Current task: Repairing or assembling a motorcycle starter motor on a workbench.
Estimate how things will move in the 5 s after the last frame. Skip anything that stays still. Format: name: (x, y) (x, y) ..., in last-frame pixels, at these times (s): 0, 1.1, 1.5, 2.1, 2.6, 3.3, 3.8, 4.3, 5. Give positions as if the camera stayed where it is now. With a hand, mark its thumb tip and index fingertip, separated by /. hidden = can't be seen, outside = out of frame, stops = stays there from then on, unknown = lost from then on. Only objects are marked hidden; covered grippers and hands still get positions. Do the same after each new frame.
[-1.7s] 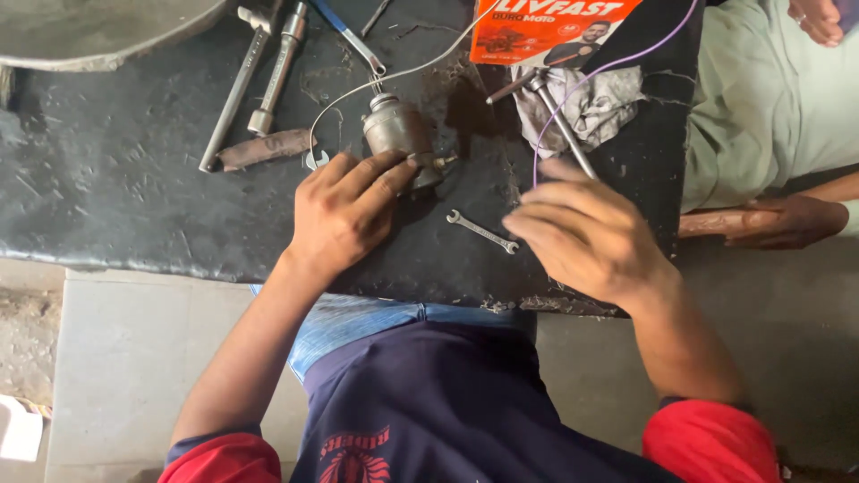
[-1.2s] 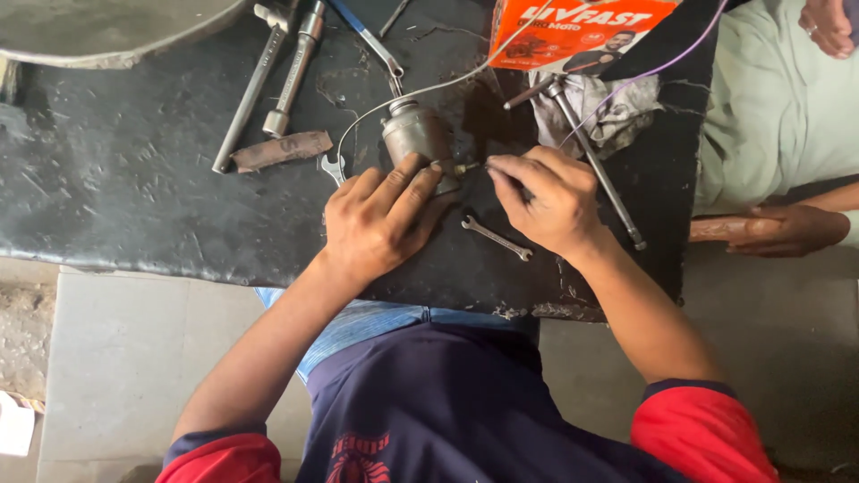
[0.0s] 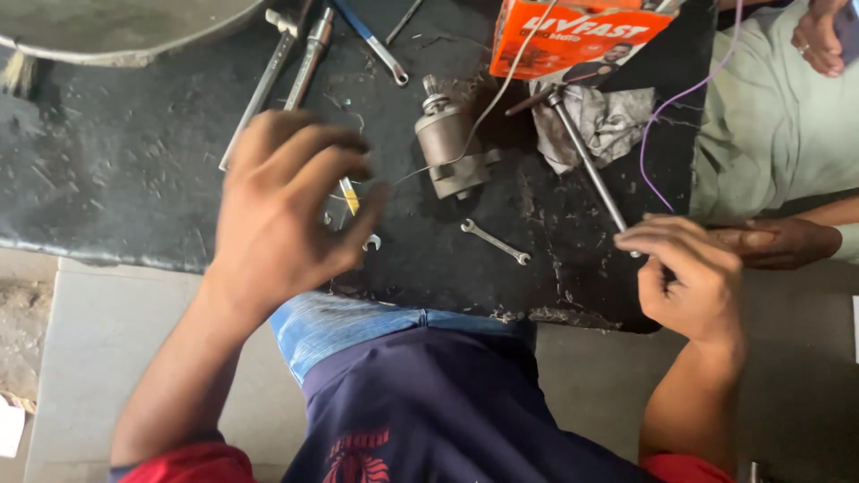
metal starter motor: (451, 148) (451, 148) (458, 142) (434, 155) (434, 159) (459, 168) (453, 178) (447, 173) (472, 167)
grey wire with clamp: (481, 121) (431, 53) (426, 82) (395, 104) (396, 101) (377, 99) (381, 102) (383, 94) (383, 76)
left hand: (376, 189)/(359, 171) (303, 136)/(291, 107) (338, 139)/(329, 111) (342, 114)/(333, 98) (344, 118)/(331, 95) (341, 117)/(330, 99) (341, 125)/(335, 111) (336, 128)/(329, 111) (329, 123)/(313, 102)
right hand: (645, 252)/(622, 238) (472, 207)/(495, 190) (451, 183)/(495, 172) (427, 213)/(458, 196) (426, 207)/(475, 180) (473, 217)/(474, 186) (463, 229)/(496, 195) (432, 224)/(476, 164) (525, 185)/(508, 165)

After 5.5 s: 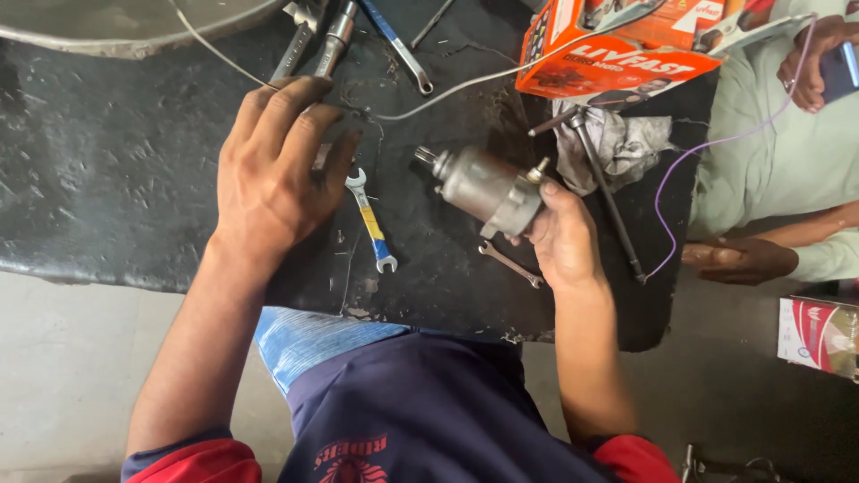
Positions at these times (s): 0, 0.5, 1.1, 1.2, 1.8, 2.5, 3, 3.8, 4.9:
metal starter motor: (489, 188) (465, 218) (465, 218) (465, 218) (464, 210) (469, 207) (452, 207) (446, 203) (436, 228)
grey wire with clamp: (443, 95) (536, 102) (560, 103) stops
left hand: (351, 136)/(332, 115) (383, 106)/(382, 67) (418, 97)/(409, 70) (418, 99)/(402, 78) (422, 90)/(413, 71) (430, 92)/(418, 73) (420, 86)/(415, 61) (427, 87)/(403, 67) (431, 87)/(405, 67)
right hand: (554, 185)/(524, 179) (518, 241)/(525, 219) (652, 281)/(658, 278) (599, 276)/(607, 270) (450, 278)/(481, 232) (453, 259)/(493, 228) (423, 256)/(438, 224) (437, 255)/(425, 238) (422, 274)/(462, 192)

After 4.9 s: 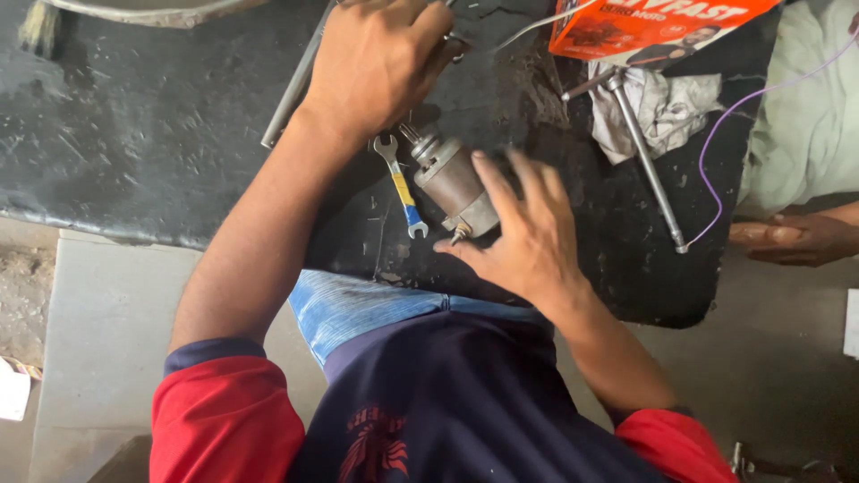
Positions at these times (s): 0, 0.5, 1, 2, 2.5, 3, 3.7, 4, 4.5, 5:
metal starter motor: (456, 188) (567, 157) (533, 182) (540, 165) (543, 162) (537, 161) (503, 180) (489, 194) (497, 226) (496, 152)
grey wire with clamp: (540, 24) (540, 24) (540, 24) (540, 24) (540, 24) (540, 24) (540, 24) (656, 3) outside outside
long thin motor bolt: hidden hidden (525, 154) (521, 130) (523, 127) (515, 124) (489, 154) (472, 170) (486, 206) (475, 136)
long thin motor bolt: hidden hidden (601, 156) (594, 138) (596, 136) (586, 137) (545, 192) (526, 217) (525, 255) (529, 162)
left hand: (454, 50)/(429, 31) (457, 135)/(469, 80) (527, 205)/(545, 79) (515, 111)/(513, 95) (521, 120)/(522, 86) (487, 108)/(505, 50) (489, 229)/(521, 133) (466, 251)/(516, 161) (464, 274)/(519, 207) (483, 205)/(507, 114)
right hand: (443, 237)/(482, 150) (571, 236)/(564, 129) (557, 258)/(525, 155) (549, 241)/(538, 139) (544, 233)/(536, 141) (541, 236)/(541, 135) (711, 170)/(731, 133) outside outside outside

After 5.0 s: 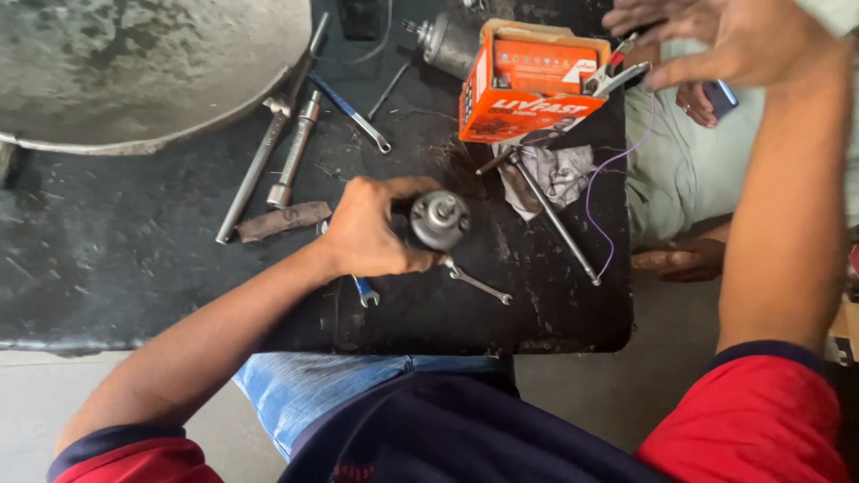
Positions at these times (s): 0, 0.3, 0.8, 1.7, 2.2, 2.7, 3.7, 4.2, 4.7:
long thin motor bolt: (419, 209) (413, 198) (421, 209) hidden hidden (409, 206) (420, 208) (419, 203) (490, 168)
left hand: (434, 261)/(440, 191) (429, 249)/(431, 181) (430, 258)/(437, 186) (449, 248)/(419, 189) (447, 248)/(417, 190) (446, 251)/(422, 191) (451, 250)/(425, 188) (450, 253)/(429, 189) (443, 247)/(423, 182)
right hand: (653, 78)/(625, 9) (639, 85)/(626, 36) unknown

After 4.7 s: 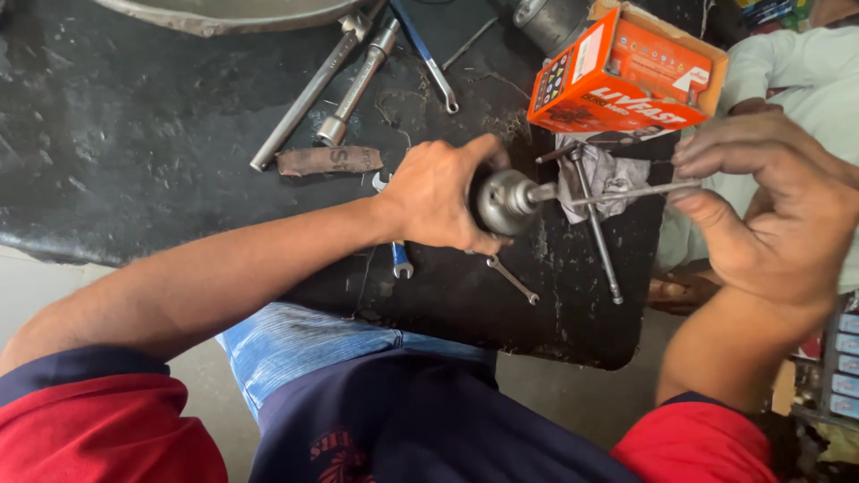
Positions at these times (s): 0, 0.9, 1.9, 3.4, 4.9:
metal starter motor: (503, 203) (497, 189) (492, 198) (491, 207) (488, 241)
small silver open-end spanner: (513, 279) (513, 279) (513, 279) (537, 256) (541, 258)
long thin motor bolt: (631, 192) (541, 229) stops
long thin motor bolt: hidden (526, 201) (525, 209) (520, 225) (521, 247)
left hand: (499, 242)/(495, 163) (487, 229)/(501, 159) (482, 241)/(491, 169) (474, 245)/(501, 176) (488, 265)/(495, 206)
right hand: (661, 190)/(684, 167) (528, 199)/(540, 195) (523, 205)/(537, 201) (541, 253)/(544, 233) (553, 261)/(540, 243)

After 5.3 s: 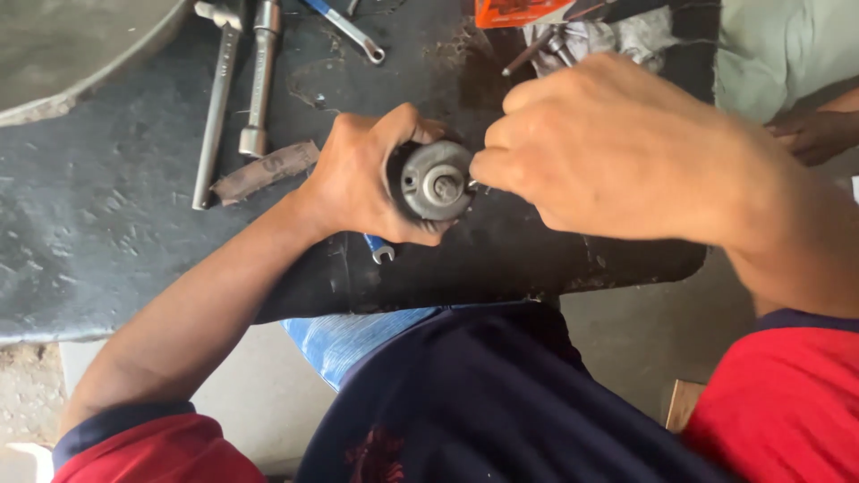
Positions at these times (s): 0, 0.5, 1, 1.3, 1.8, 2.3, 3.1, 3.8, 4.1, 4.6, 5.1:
metal starter motor: (435, 181) (435, 185) (435, 190) (440, 187) (443, 181) (435, 142) (429, 145) stops
small silver open-end spanner: (476, 182) (526, 169) (497, 210) (505, 204) (493, 176) (472, 144) (460, 148) (476, 139) (475, 142) (473, 146) (466, 142)
long thin motor bolt: (471, 185) (473, 187) (474, 189) (479, 183) (482, 179) (467, 141) stops
left hand: (445, 216)/(429, 137) (446, 223)/(421, 140) (452, 229)/(428, 146) (456, 222)/(430, 141) (449, 221)/(431, 139) (445, 195)/(419, 115) (438, 199)/(416, 116) (438, 197)/(413, 116) (438, 204)/(417, 121) (441, 195)/(410, 117) (438, 198)/(408, 119)
right hand: (529, 183)/(520, 177) (534, 169)/(538, 157) (495, 206)/(497, 191) (502, 195)/(501, 191) (521, 174)/(505, 161) (505, 138)/(530, 137) (506, 140)/(508, 138) (497, 136)/(495, 122) (487, 146)/(505, 136) (496, 154)/(495, 136) (485, 135)/(493, 120)

